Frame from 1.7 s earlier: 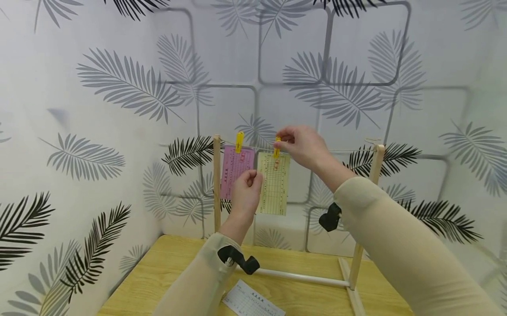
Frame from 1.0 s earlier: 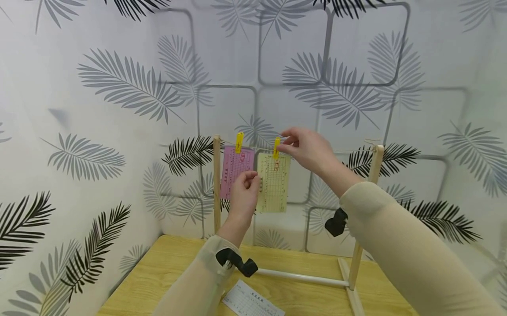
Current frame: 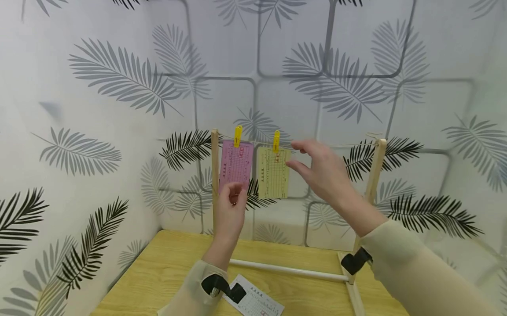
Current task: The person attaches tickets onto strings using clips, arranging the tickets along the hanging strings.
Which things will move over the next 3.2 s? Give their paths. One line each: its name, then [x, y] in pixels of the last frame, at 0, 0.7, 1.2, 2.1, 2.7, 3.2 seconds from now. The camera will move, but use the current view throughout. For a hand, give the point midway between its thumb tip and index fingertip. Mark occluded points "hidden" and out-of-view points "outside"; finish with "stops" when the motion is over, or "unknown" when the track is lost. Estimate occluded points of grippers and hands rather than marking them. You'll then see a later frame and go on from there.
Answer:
left hand: [246, 186] [235, 205] [233, 214] [225, 231] [214, 241] [207, 252]
right hand: [288, 155] [294, 190] [297, 213] [313, 250] [324, 269] [335, 281]

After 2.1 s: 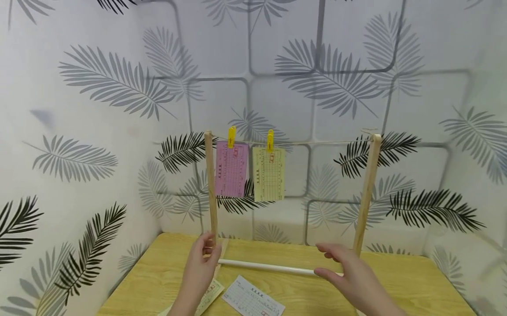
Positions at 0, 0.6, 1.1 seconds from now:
left hand: [222, 233] [213, 243] [206, 254]
right hand: [311, 249] [323, 268] [335, 280]

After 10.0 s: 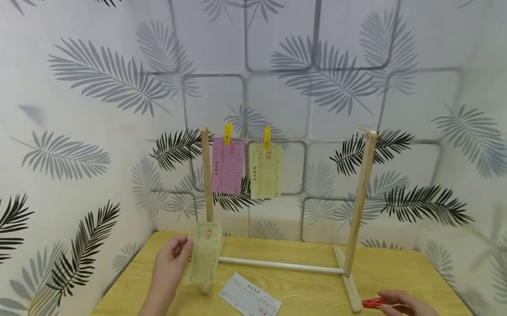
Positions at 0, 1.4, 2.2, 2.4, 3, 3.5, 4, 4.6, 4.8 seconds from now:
yellow ticket: [204, 254] [243, 229] [272, 223] [276, 220] [288, 212] [289, 209] [292, 200] [299, 189] [299, 187]
red clip: [373, 303] [350, 217] [337, 172] [332, 160] [321, 133] [312, 129] [307, 128] [302, 135] [302, 138]
left hand: [200, 233] [235, 210] [264, 202] [267, 200] [277, 193] [277, 190] [281, 180] [285, 173] [285, 171]
right hand: [368, 283] [347, 206] [329, 164] [324, 153] [314, 127] [307, 123] [302, 122] [298, 128] [297, 131]

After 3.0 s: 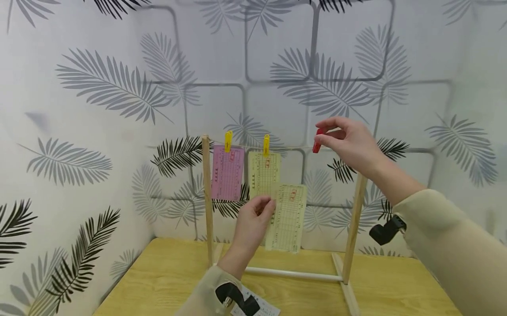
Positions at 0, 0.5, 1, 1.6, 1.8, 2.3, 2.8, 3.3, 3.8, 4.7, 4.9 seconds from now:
yellow ticket: [287, 218] [287, 215] [291, 206] [297, 195] [298, 193] [297, 190] [298, 189] [298, 188] [298, 186] [298, 180] [298, 180]
red clip: [318, 140] [310, 136] [305, 136] [300, 142] [300, 145] stops
left hand: [276, 199] [276, 196] [280, 186] [284, 179] [284, 177] [283, 175] [283, 173] [284, 175] [284, 177] [270, 187] [267, 194]
right hand: [312, 135] [305, 131] [300, 130] [296, 136] [296, 139] [295, 142] [295, 142] [294, 143] [295, 142] [303, 147] [307, 151]

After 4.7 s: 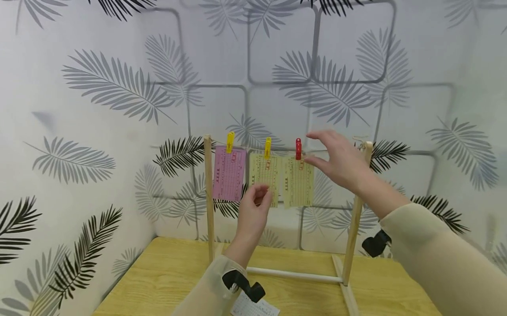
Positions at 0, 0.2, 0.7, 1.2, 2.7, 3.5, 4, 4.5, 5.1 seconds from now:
left hand: [271, 187] [268, 194] [261, 211] [258, 225] [241, 254] [246, 270] [249, 278] stops
right hand: [303, 148] [308, 152] [317, 178] [320, 212] [326, 271] [323, 289] [325, 298] [326, 304] [330, 311]

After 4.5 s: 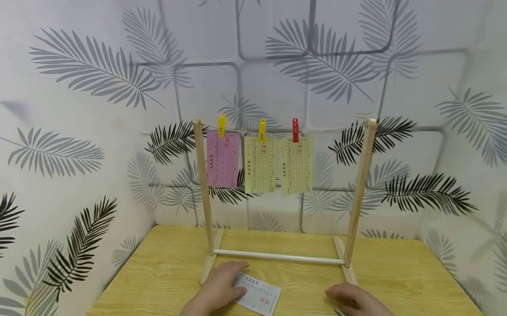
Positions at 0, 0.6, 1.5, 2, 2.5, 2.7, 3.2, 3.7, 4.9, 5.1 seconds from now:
gray clip: [340, 312] [340, 312] [331, 313] [332, 311] [334, 309] [334, 309] [331, 307] [329, 309] [330, 303] [330, 301]
left hand: [250, 268] [247, 268] [244, 276] [244, 277] [245, 278] [245, 276] stops
right hand: [326, 288] [330, 295] [332, 301] [332, 302] [332, 298] [331, 297] [328, 289] [326, 292] [325, 289] [327, 285]

